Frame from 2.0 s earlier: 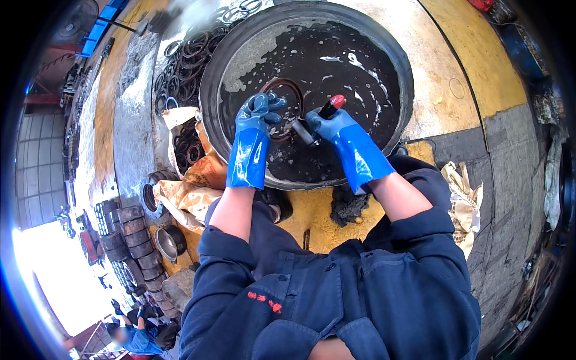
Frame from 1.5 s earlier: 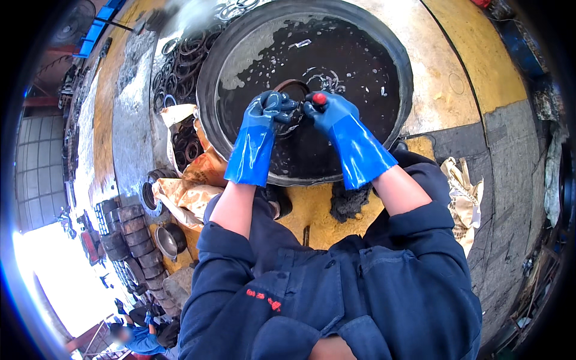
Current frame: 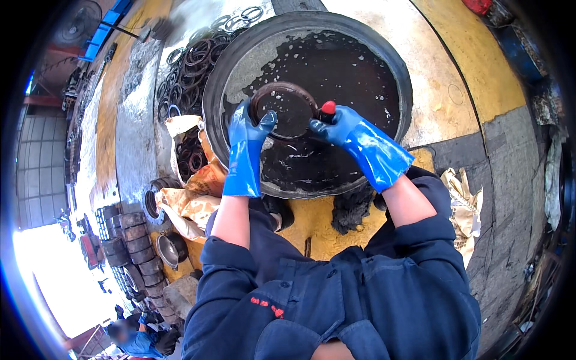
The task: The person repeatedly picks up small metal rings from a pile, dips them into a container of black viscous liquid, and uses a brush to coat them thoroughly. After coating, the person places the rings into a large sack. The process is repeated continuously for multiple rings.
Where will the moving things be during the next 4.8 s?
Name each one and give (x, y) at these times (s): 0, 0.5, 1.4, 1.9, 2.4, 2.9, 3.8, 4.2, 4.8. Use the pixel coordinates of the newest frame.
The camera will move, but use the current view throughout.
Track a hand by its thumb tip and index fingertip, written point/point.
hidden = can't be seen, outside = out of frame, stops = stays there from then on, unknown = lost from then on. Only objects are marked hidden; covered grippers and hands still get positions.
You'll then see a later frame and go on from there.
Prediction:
brown metal ring: (284, 111) (286, 135) (282, 123) (285, 122) (294, 119) (294, 117) (283, 111) (286, 104) (282, 129)
brush with red-tipped black handle: (323, 118) (337, 104) (320, 104) (314, 118) (318, 125) (319, 128) (322, 126) (325, 122) (339, 109)
left hand: (274, 111)/(264, 97) (278, 121)/(281, 116) (271, 111)/(274, 106) (285, 113)/(284, 105) (290, 114)/(292, 107) (290, 113)/(292, 105) (270, 105)/(271, 96) (263, 104)/(267, 93) (277, 119)/(277, 113)
right hand: (313, 126)/(316, 124) (326, 103)/(326, 100) (313, 108)/(312, 101) (310, 117)/(307, 108) (309, 121)/(308, 121) (309, 125)/(309, 125) (315, 119)/(317, 122) (313, 112)/(314, 116) (329, 109)/(332, 107)

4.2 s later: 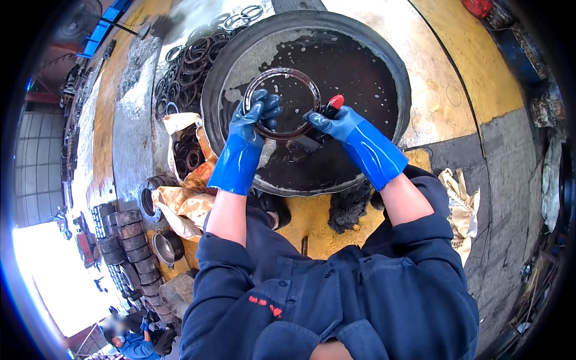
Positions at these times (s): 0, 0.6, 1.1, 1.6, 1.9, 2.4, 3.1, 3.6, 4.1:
brown metal ring: (283, 103) (278, 129) (284, 125) (277, 119) (284, 123) (290, 117) (280, 111) (287, 108) (277, 130)
brush with red-tipped black handle: (321, 121) (335, 109) (319, 100) (316, 124) (311, 116) (317, 121) (320, 117) (323, 115) (324, 101)
left hand: (259, 104)/(263, 93) (273, 119)/(274, 113) (273, 113)/(276, 106) (275, 111)/(275, 103) (285, 113)/(283, 104) (283, 113)/(285, 106) (271, 106)/(271, 98) (270, 107)/(259, 85) (272, 115)/(273, 110)
right hand: (309, 112)/(310, 116) (325, 109)/(328, 107) (310, 101)/(308, 92) (314, 123)/(317, 122) (308, 112)/(306, 103) (301, 121)/(299, 118) (308, 116)/(310, 117) (312, 119)/(315, 112) (316, 105)/(313, 97)

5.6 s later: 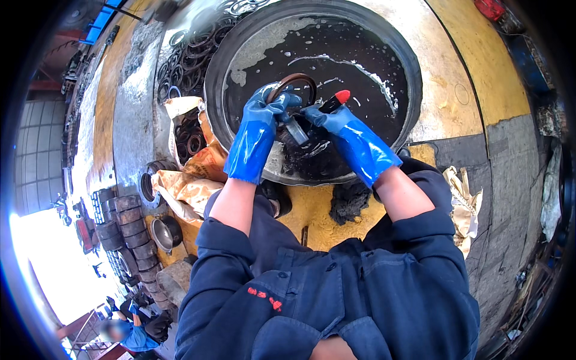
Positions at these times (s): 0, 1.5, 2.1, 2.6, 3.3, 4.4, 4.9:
brown metal ring: (291, 100) (292, 88) (283, 110) (283, 98) (296, 96) (289, 102) (317, 104)
brush with red-tipped black handle: (317, 114) (333, 100) (329, 88) (325, 112) (317, 109) (324, 101) (347, 95)
left hand: (286, 95)/(287, 87) (278, 90)/(269, 73) (276, 97)/(277, 92) (276, 90)/(278, 82) (289, 96)/(289, 85) (280, 93)/(283, 87) (296, 101)/(296, 83)
right hand: (308, 110)/(306, 109) (322, 103)/(324, 98) (324, 89)/(321, 80) (318, 105)/(316, 105) (312, 100)/(307, 101) (323, 100)/(320, 86) (337, 92)/(336, 90)

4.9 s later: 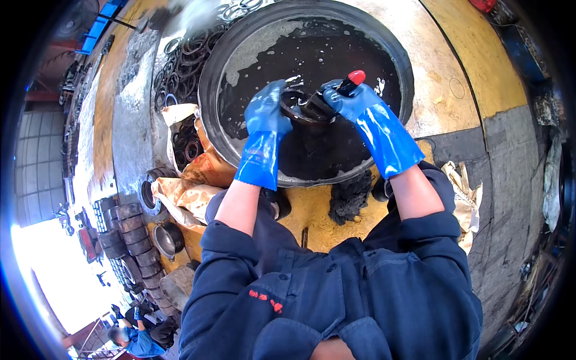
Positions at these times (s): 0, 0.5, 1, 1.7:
brown metal ring: (305, 107) (295, 105) (294, 115) (301, 119)
brush with red-tipped black handle: (334, 95) (311, 112) (309, 96) (315, 88)
left hand: (285, 105)/(283, 87) (273, 106)/(279, 102) (286, 109)/(291, 100) (285, 113)/(288, 106)
right hand: (324, 94)/(323, 91) (305, 116)/(303, 109) (297, 98)/(294, 85) (305, 91)/(301, 84)

